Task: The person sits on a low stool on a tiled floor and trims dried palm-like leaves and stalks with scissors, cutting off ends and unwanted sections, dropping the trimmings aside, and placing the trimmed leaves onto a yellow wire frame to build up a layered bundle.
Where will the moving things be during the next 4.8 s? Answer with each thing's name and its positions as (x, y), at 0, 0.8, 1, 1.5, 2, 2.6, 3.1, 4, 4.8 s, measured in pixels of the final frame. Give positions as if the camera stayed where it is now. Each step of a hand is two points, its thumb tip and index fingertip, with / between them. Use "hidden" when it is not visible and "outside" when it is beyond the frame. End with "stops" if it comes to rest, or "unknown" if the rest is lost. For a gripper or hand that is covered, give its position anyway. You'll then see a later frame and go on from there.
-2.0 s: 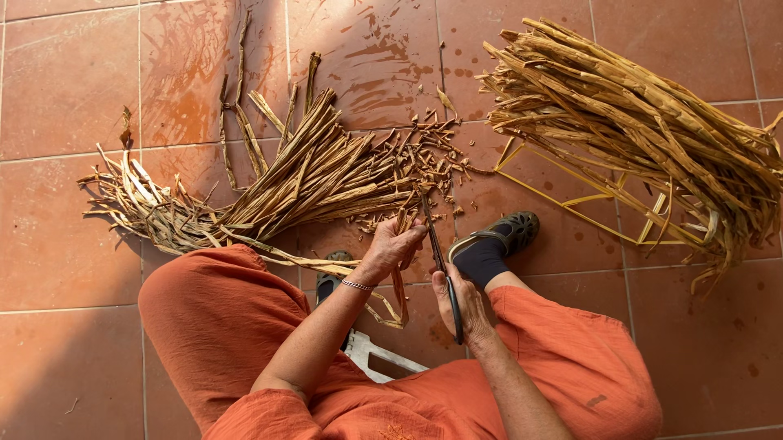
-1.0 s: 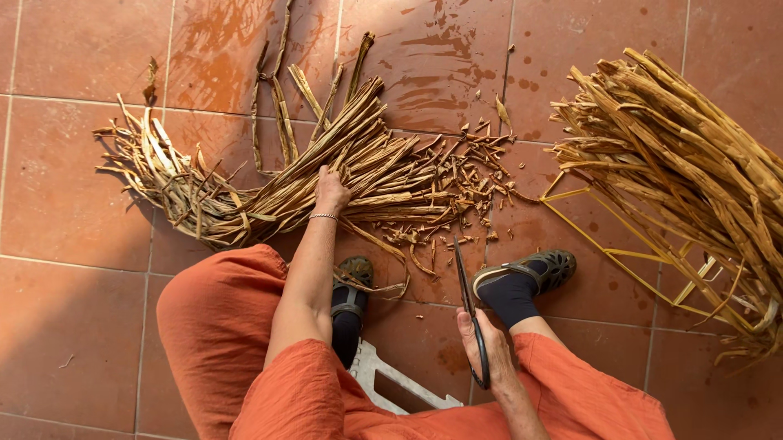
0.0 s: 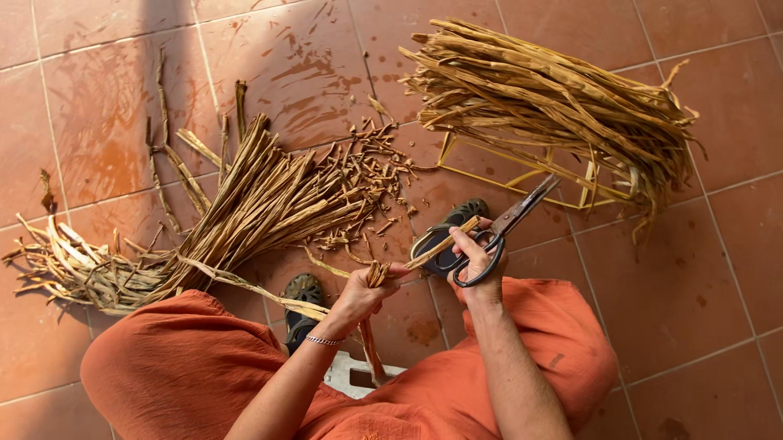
black-handled scissors: (498, 230) (419, 246) (417, 247) (416, 250) (413, 256) (418, 248) (451, 233) (483, 227) (515, 224)
small bunch of dried stalks: (371, 299) (375, 260) (374, 261) (369, 262) (368, 263) (371, 262) (391, 264) (377, 266) (367, 240)
left hand: (399, 282)/(405, 271) (393, 214)/(395, 210) (393, 214)/(392, 212) (384, 212)/(390, 218) (383, 214)/(386, 217) (383, 215)/(386, 216) (422, 263)/(419, 209) (417, 254)/(423, 241) (438, 285)/(445, 277)
right hand: (456, 233)/(474, 219) (411, 256)/(411, 243) (412, 256)/(408, 245) (421, 255)/(399, 257) (402, 266)/(409, 241) (404, 260)/(408, 253) (406, 258)/(433, 233) (441, 239)/(461, 224) (467, 230)/(491, 219)

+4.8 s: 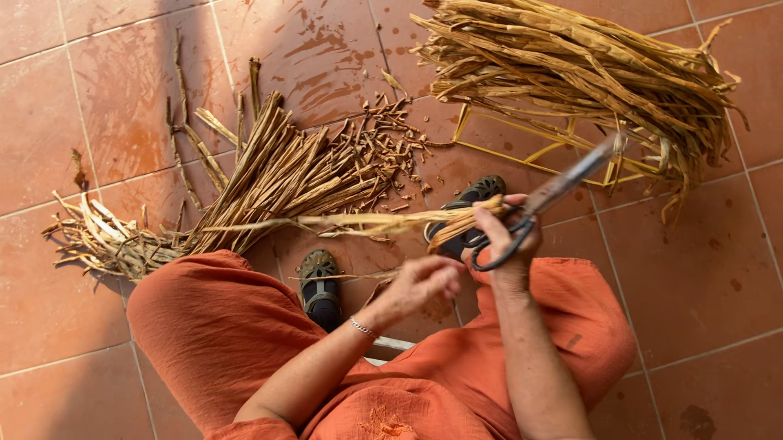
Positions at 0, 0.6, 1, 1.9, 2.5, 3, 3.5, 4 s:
black-handled scissors: (532, 205) (575, 203) (546, 208) (436, 215) (436, 222) (432, 234) (429, 229) (423, 236)
small bunch of dried stalks: (379, 222) (399, 199) (355, 181) (312, 185) (348, 212) (351, 214) stops
left hand: (452, 268)/(459, 260) (325, 160)/(340, 164) (257, 111)/(271, 118) (335, 131)/(338, 126) (392, 195)/(381, 182) (392, 202)/(378, 193) (388, 194)/(376, 189) (390, 207)/(380, 203)
right hand: (482, 212)/(507, 201) (529, 229)/(544, 208) (512, 242)/(522, 220) (430, 240)/(448, 205) (426, 240)/(445, 204) (422, 246)/(433, 228) (417, 249)/(426, 221) (412, 252)/(424, 232)

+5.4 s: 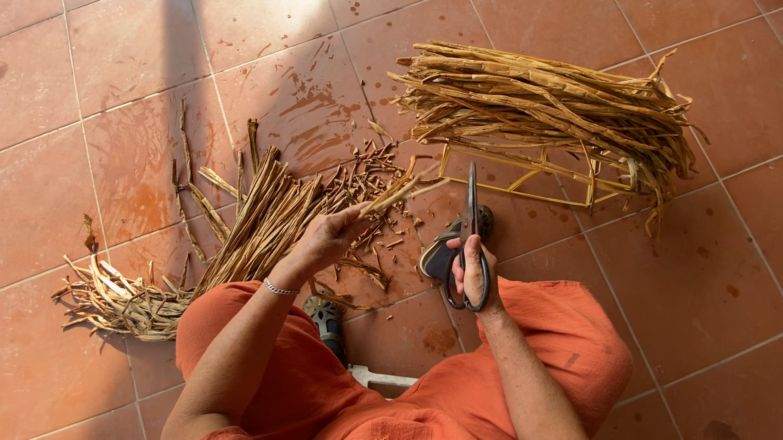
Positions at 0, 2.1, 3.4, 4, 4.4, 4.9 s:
black-handled scissors: (471, 232) (470, 241) hidden (475, 220) (455, 228) (431, 238)
small bunch of dried stalks: (349, 232) (537, 30) (619, 101) hidden hidden hidden
left hand: (369, 227)/(371, 205) outside (663, 160)/(683, 142) (376, 155)/(380, 151) (230, 218)/(215, 216) (268, 238)/(239, 226)
right hand: (477, 237)/(451, 247) (470, 230)/(450, 243) (466, 238)/(463, 252) (461, 226)/(459, 234) (439, 235)/(440, 237) (419, 250)/(421, 247)

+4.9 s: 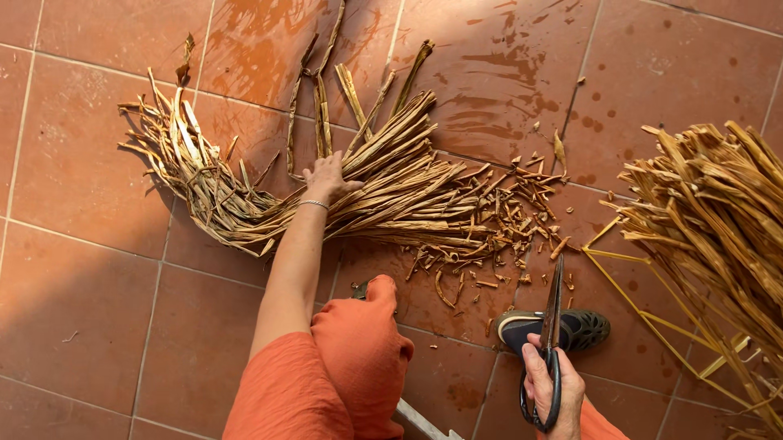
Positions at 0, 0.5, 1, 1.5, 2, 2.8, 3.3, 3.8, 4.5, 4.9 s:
black-handled scissors: (548, 345) (541, 341) (540, 342) (540, 342) (540, 349) (529, 345) (539, 345) (656, 406) outside outside
few long dried stalks: hidden hidden hidden hidden hidden hidden (416, 191) (560, 277) (564, 432) (520, 390)
large loose bundle of dried stalks: (321, 208) (323, 227) (334, 231) stops
left hand: (362, 189)/(339, 153) (369, 224)/(377, 203) (349, 172)/(341, 169) (355, 188)/(340, 179) (373, 167)/(364, 166) (407, 199)/(408, 168) (414, 204)/(410, 197) (537, 284)/(545, 274) (619, 376)/(621, 354) (595, 354)/(604, 339)
right hand: (528, 349)/(528, 340) (518, 348)/(521, 338) (517, 353)/(521, 343) (516, 353)/(523, 343) (520, 359)/(529, 350) (507, 356)/(511, 345) (517, 355)/(518, 341) (616, 402)/(615, 372) outside outside

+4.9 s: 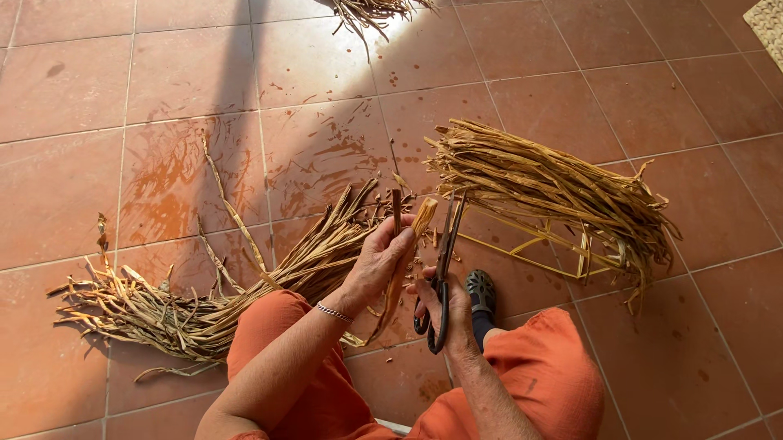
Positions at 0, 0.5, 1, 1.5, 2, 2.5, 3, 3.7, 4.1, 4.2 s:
black-handled scissors: (442, 274) (438, 279) (441, 279) (443, 278) (440, 282) (444, 280) (462, 270) (481, 272) (520, 273) (511, 275)
few long dried stalks: (394, 284) (386, 291) (386, 292) (383, 293) (384, 294) (385, 294) (400, 290) (413, 298) (404, 307) (391, 309)
left hand: (410, 231)/(417, 227) (412, 239)/(410, 240) (411, 241)/(412, 242) (403, 237)/(409, 247) (413, 246)/(416, 252) (414, 247)/(416, 254) (424, 258)/(429, 262) (435, 274)/(439, 272) (409, 288)/(420, 331) (400, 289)/(427, 322)
right hand: (522, 348)/(514, 319) (548, 355)/(516, 319) (436, 286)/(428, 283) (438, 279)/(425, 266) (432, 281)/(421, 273) (438, 286)/(425, 284) (436, 282)/(441, 269) (455, 284)/(453, 276) (490, 281)/(484, 272) (484, 291)/(476, 283)

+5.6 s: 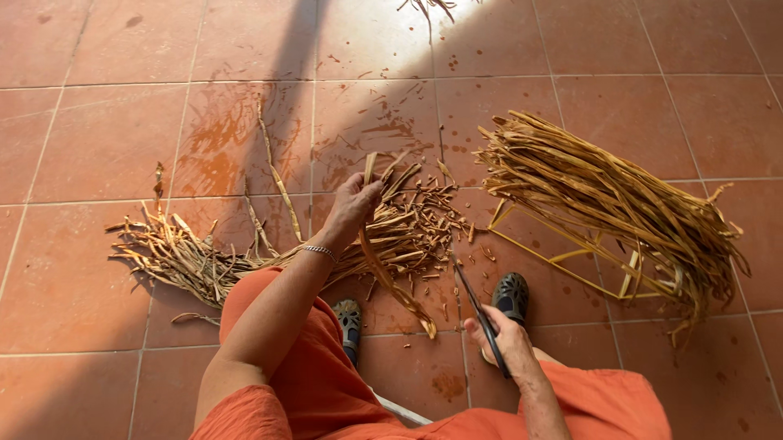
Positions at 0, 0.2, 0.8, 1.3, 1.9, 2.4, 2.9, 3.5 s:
black-handled scissors: (480, 313) (471, 299) (475, 294) (461, 300) (507, 289) (512, 291) (513, 297) (549, 320)
few long dried stalks: (373, 257) (385, 270) (392, 273) (388, 257) (391, 275) (375, 268) (374, 264) (467, 212)
left hand: (380, 183)/(381, 182) (410, 211)/(413, 212) (428, 220)/(427, 234) (422, 216)/(434, 196) (416, 261)/(437, 254) (395, 243)/(415, 240) (402, 225)/(408, 211) (490, 159)/(494, 164)
right hand: (463, 320)/(475, 305) (482, 314)/(460, 297) (480, 299)/(457, 295) (477, 305)/(444, 294) (535, 297)/(489, 276) (530, 298)/(490, 286) (520, 301)/(491, 295) (561, 322)/(526, 309)

